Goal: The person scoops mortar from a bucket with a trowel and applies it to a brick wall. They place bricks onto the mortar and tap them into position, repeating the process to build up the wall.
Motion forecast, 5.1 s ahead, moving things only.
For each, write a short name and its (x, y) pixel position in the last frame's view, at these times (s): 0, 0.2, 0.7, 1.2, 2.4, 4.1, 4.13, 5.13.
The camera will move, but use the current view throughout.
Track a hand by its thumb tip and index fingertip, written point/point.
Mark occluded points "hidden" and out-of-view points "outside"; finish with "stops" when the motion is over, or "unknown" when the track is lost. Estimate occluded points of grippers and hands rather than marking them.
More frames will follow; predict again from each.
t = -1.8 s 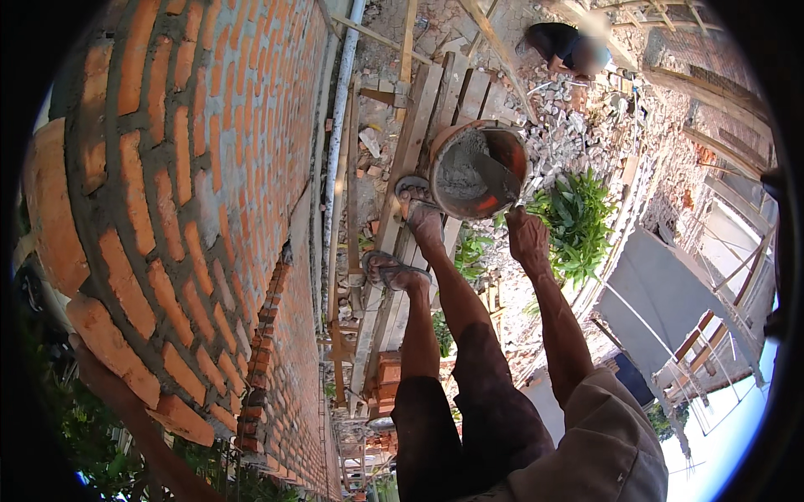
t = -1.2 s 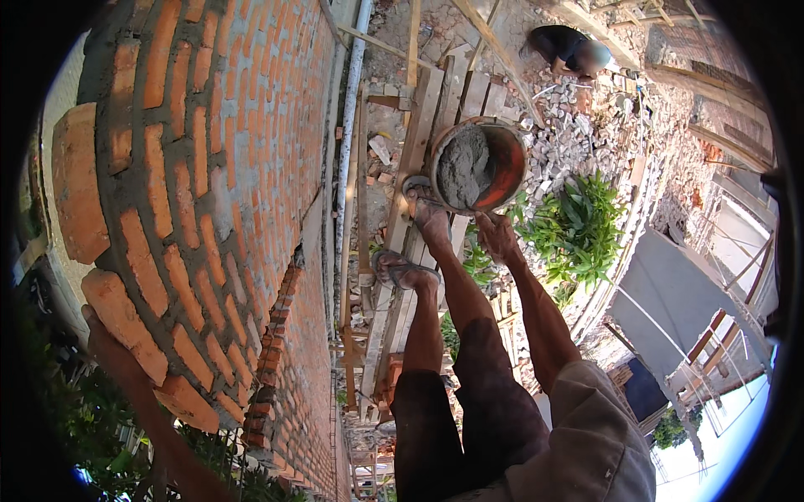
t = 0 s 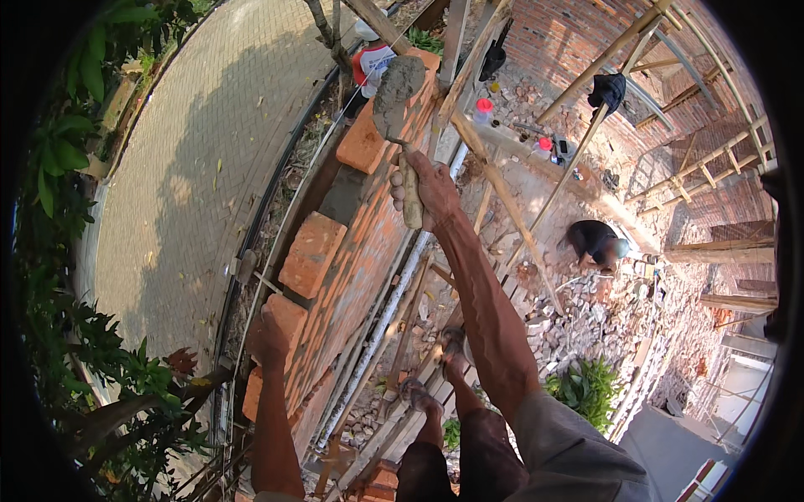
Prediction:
steel trowel with wooden handle: (397, 115) (391, 107) (424, 102) (428, 97) (447, 90) (514, 343) (508, 344) (489, 351)
left hand: (273, 319)/(261, 308) (271, 320)/(262, 308) (279, 326)/(265, 313) (271, 321)/(268, 320) (271, 317)/(271, 328) (241, 315)/(236, 313) (238, 312)/(235, 313) (232, 302)/(232, 310)
right hand: (412, 151)/(397, 166) (398, 118)/(376, 128) (458, 146)/(453, 125) (454, 140)/(459, 129) (457, 111)/(470, 127) (511, 364)/(513, 365) (503, 366)/(504, 367) (486, 368)/(490, 368)

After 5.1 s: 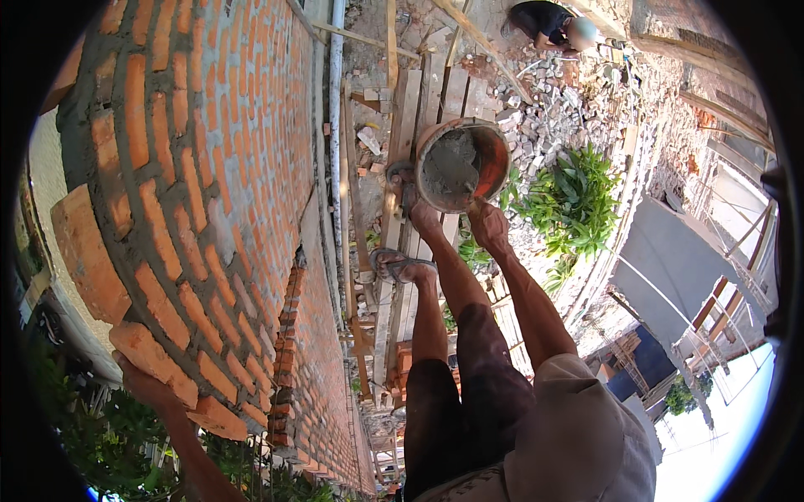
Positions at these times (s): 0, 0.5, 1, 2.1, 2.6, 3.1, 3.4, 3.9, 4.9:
steel trowel with wooden handle: (462, 179) (443, 180) (455, 163) hidden hidden hidden hidden hidden hidden
left hand: (114, 353)/(131, 345) (112, 355)/(128, 343) (140, 342)/(151, 332) (165, 325)/(156, 321) (159, 318)/(166, 322) (161, 321)/(172, 326) (159, 322)/(171, 322) (153, 323)/(169, 327) (164, 320)/(172, 324)
right hand: (467, 206)/(472, 203) (446, 208)/(447, 215) (459, 211)/(459, 210) unknown

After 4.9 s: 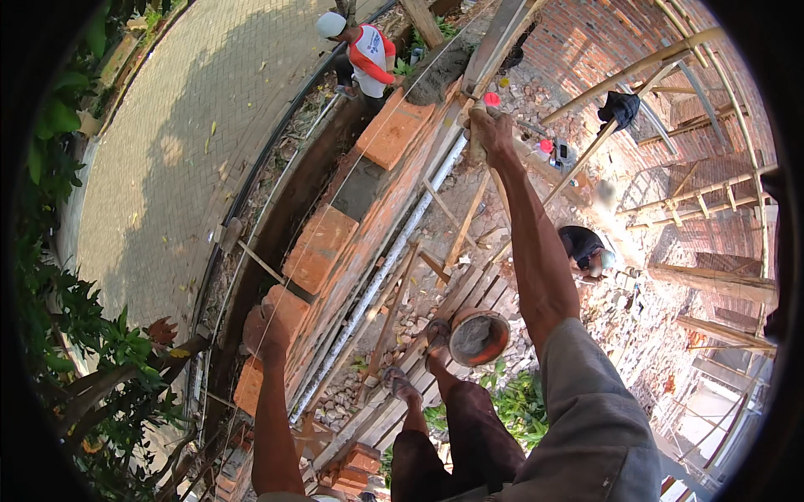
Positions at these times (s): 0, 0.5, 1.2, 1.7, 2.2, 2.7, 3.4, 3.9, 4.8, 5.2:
steel trowel with wooden handle: (476, 94) (442, 262) (502, 401) (487, 361) (447, 322) (444, 337) (395, 341) (392, 356) (394, 355) (403, 345)
long red brick: hidden hidden hidden (362, 460) (362, 460) (362, 460) (361, 455) (379, 427) (363, 446) (363, 446)
left hand: (269, 306)/(263, 312) (266, 303)/(262, 312) (278, 288)/(274, 292) (293, 283)/(274, 286) (386, 420)/(373, 422) (419, 450)/(426, 456) (374, 451)/(366, 458) (392, 418)/(384, 425) (364, 449)/(359, 455) (364, 455)/(356, 460)
right hand: (468, 113)/(466, 119) (446, 308)/(459, 292) (501, 424)/(509, 426) (505, 391)/(512, 386) (474, 339)/(480, 333) (471, 350)/(475, 343) (418, 353)/(418, 342) (410, 365)/(407, 351) (411, 364)/(410, 352) (419, 354)/(421, 343)

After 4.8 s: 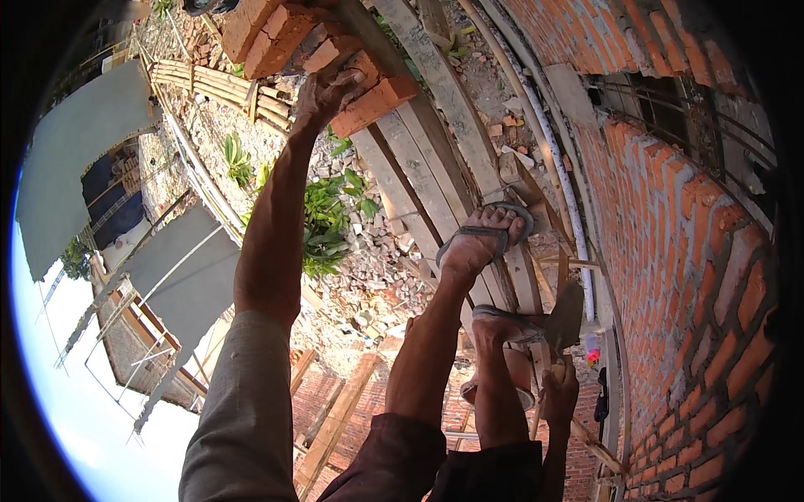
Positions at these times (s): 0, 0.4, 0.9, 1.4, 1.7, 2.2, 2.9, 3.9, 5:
steel trowel with wooden handle: (564, 324) (562, 330) (561, 339) (577, 384) (569, 401) (532, 435) outside outside outside
broken red half brick: (330, 54) (338, 50) (348, 128) outside outside hidden outside outside outside
left hand: (364, 88)/(341, 57) (335, 64)/(326, 41) (320, 136)/(314, 116) outside/(587, 482) outside/(639, 452) outside/(672, 486) outside (673, 468)/(709, 454) (678, 459)/(709, 453)
right hand: (548, 371)/(557, 362) (547, 374)/(552, 370) (533, 398)/(560, 380) (530, 427)/(554, 414) (523, 424)/(536, 418) (487, 455)/(492, 445) outside outside outside

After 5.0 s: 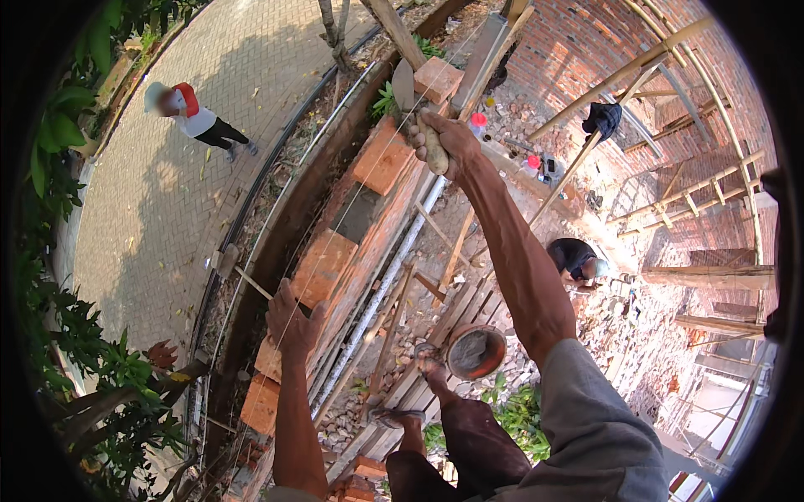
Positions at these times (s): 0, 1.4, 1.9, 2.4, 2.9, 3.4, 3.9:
steel trowel with wooden handle: (406, 98) (426, 132) (430, 132) (447, 137) (451, 67) (462, 64) (463, 114)
right hand: (425, 110)/(418, 122) (447, 155)/(445, 170) (454, 155)/(453, 170) (465, 164)/(466, 180) (475, 108)/(478, 102) (479, 120)/(485, 107) (427, 154)/(434, 152)

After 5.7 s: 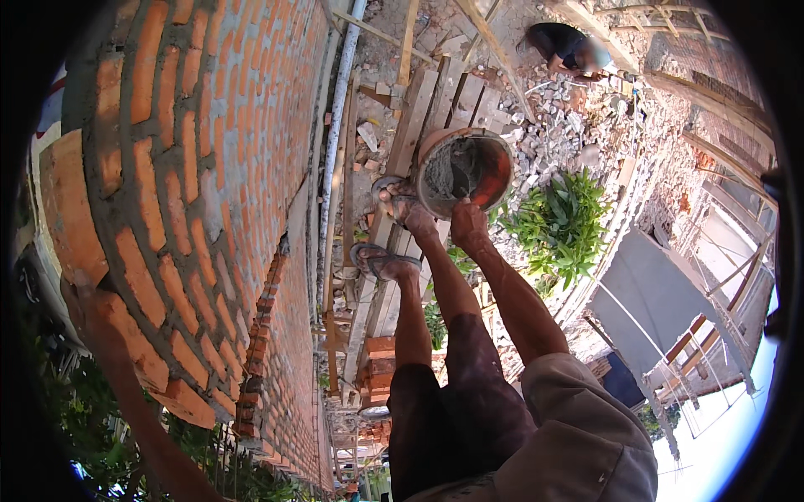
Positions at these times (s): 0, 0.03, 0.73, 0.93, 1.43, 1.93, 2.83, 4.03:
steel trowel with wooden handle: (464, 176) (460, 176) (456, 181) (449, 189) (398, 135) hidden hidden hidden
left hand: (75, 273)/(73, 258) (75, 273)/(74, 258) (74, 272)/(73, 262) (75, 272)/(74, 255) (125, 248)/(89, 253) (132, 239)/(96, 244) stops
right hand: (464, 209)/(468, 203) (461, 210)/(466, 204) (445, 205)/(447, 206) (457, 217)/(457, 225) (417, 206)/(424, 203) unknown

